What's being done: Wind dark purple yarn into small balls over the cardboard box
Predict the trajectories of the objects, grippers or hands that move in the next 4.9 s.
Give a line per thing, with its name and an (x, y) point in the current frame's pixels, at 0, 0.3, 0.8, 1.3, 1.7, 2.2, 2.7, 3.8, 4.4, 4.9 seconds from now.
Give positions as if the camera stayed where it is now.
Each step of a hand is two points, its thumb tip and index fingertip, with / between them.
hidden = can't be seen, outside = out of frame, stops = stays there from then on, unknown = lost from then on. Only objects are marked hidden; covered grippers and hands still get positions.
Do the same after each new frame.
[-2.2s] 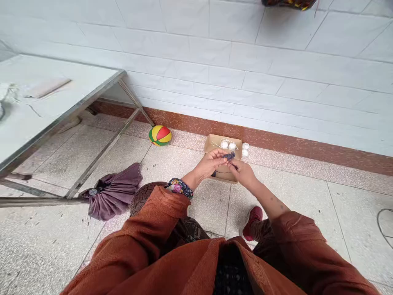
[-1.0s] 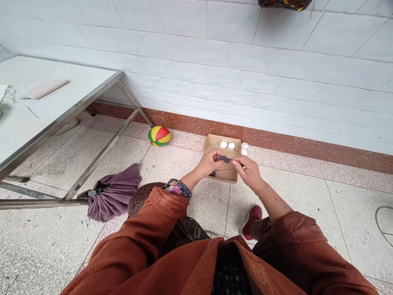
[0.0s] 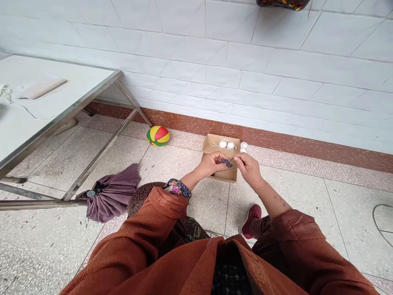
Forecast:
small dark purple yarn ball: (227, 163) (228, 159) (223, 159) (226, 158) (221, 157) (229, 162) (222, 155) (229, 167) (225, 155) (231, 168)
left hand: (229, 167)/(227, 162) (228, 163)/(224, 157) (226, 163)/(222, 158) (226, 161)/(222, 156) (224, 160)/(220, 156) (230, 164)/(227, 159) (224, 158)/(219, 153) (230, 170)/(227, 166) (225, 158)/(221, 154) (232, 171)/(228, 166)
right hand: (234, 158)/(231, 160) (227, 162)/(226, 165) (229, 166)/(225, 167) (226, 162)/(226, 166) (226, 170)/(223, 171) (235, 157)/(233, 161) (231, 165)/(226, 164) (233, 160)/(230, 163) (221, 172)/(219, 174) (240, 154)/(236, 157)

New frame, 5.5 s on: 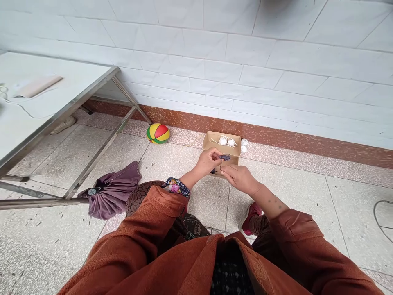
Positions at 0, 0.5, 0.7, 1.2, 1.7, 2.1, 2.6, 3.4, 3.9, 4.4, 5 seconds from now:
small dark purple yarn ball: (224, 157) (233, 165) (229, 159) (226, 158) (232, 163) (225, 158) (232, 163) (226, 160) (223, 156) (230, 162) (227, 167)
left hand: (225, 161)/(221, 157) (231, 168)/(229, 163) (227, 162)/(223, 158) (225, 160)/(220, 157) (229, 165)/(225, 162) (224, 160)/(219, 158) (228, 165)/(223, 162) (229, 163)/(226, 159) (226, 159)/(220, 157) (230, 166)/(225, 162) (228, 171)/(224, 166)
right hand: (222, 172)/(219, 174) (234, 154)/(232, 159) (225, 163)/(224, 166) (224, 170)/(220, 170) (229, 160)/(227, 164) (222, 168)/(219, 168) (230, 159)/(228, 164) (229, 157)/(231, 167) (223, 168)/(221, 168) (229, 162)/(226, 165) (237, 157)/(234, 159)

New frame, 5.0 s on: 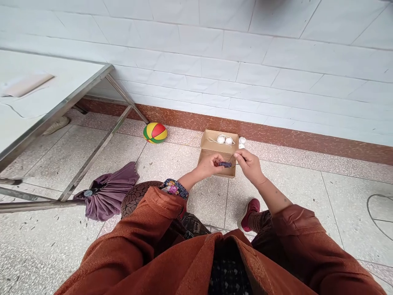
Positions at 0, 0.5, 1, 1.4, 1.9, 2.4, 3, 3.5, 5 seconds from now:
small dark purple yarn ball: (225, 165) (221, 158) (224, 174) (219, 177) (213, 180) (223, 193) (218, 199) (215, 196) (232, 171)
left hand: (226, 169)/(222, 164) (224, 161)/(217, 157) (224, 178)/(218, 172) (225, 199)/(218, 191) (214, 185)/(206, 179) (223, 200)/(216, 189) (219, 207)/(215, 196) (222, 205)/(215, 193) (232, 175)/(228, 167)
right hand: (235, 154)/(231, 157) (219, 170)/(217, 172) (223, 173)/(222, 176) (218, 193)/(216, 193) (217, 191)/(214, 192) (226, 176)/(224, 179) (220, 183)/(218, 186) (223, 205)/(219, 203) (233, 162)/(231, 165)

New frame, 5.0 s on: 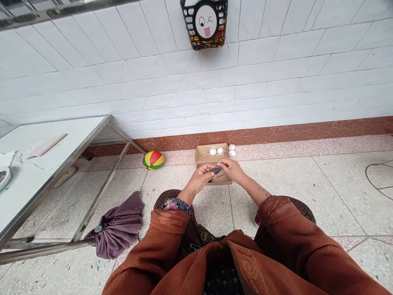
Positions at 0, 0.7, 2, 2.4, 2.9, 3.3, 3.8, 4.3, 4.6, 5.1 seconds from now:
left hand: (215, 173)/(213, 169) (216, 178)/(214, 173) (212, 171)/(208, 168) (218, 181)/(216, 176) (211, 172)/(207, 169) (216, 180)/(214, 176) (211, 172)/(207, 169) (217, 178)/(213, 175) (213, 174)/(210, 172) (208, 173)/(205, 170)
right hand: (218, 164)/(217, 167) (217, 166)/(216, 169) (211, 183)/(209, 185) (222, 163)/(220, 166) (211, 183)/(209, 184) (218, 165)/(216, 167) (212, 181)/(210, 182) (218, 166)/(217, 169) (216, 172)/(215, 175) (212, 178)/(210, 179)

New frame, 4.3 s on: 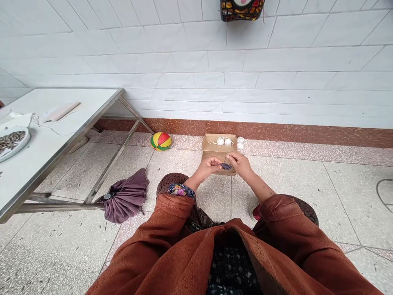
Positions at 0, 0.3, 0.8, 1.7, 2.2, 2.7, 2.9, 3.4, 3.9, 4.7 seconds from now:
small dark purple yarn ball: (225, 166) (225, 162) (218, 160) (219, 160) (223, 163) (218, 159) (222, 165) (216, 157) (222, 164) (219, 165)
left hand: (224, 168)/(221, 164) (221, 163)/(218, 161) (216, 162)/(213, 158) (216, 161)/(214, 158) (219, 165)/(217, 158) (216, 162)/(213, 156) (220, 167)/(218, 158) (213, 160)/(211, 154) (219, 166)/(219, 158) (218, 167)/(217, 158)
right hand: (227, 156)/(225, 159) (223, 162)/(221, 165) (219, 167)/(217, 168) (217, 169)/(214, 170) (222, 160)/(220, 163) (218, 167)/(215, 168) (224, 156)/(221, 159) (214, 171)/(211, 173) (229, 152)/(225, 154) (221, 163)/(219, 165)

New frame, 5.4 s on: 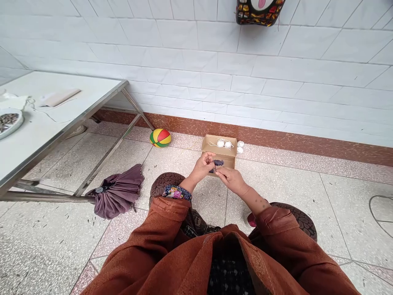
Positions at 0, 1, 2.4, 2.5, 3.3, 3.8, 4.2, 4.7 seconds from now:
small dark purple yarn ball: (219, 162) (218, 163) (224, 170) (222, 166) (223, 172) (216, 161) (221, 170) (216, 162)
left hand: (215, 165)/(215, 156) (215, 166)/(215, 159) (220, 172)/(221, 159) (218, 168)/(218, 156) (220, 174)/(222, 162) (213, 163)/(212, 154) (218, 173)/(220, 161) (213, 165)/(212, 155)
right hand: (216, 173)/(214, 175) (219, 170)/(216, 171) (224, 163)/(220, 165) (221, 167)/(217, 167) (228, 157)/(225, 161) (215, 174)/(213, 175) (227, 160)/(224, 163) (215, 174)/(213, 175)

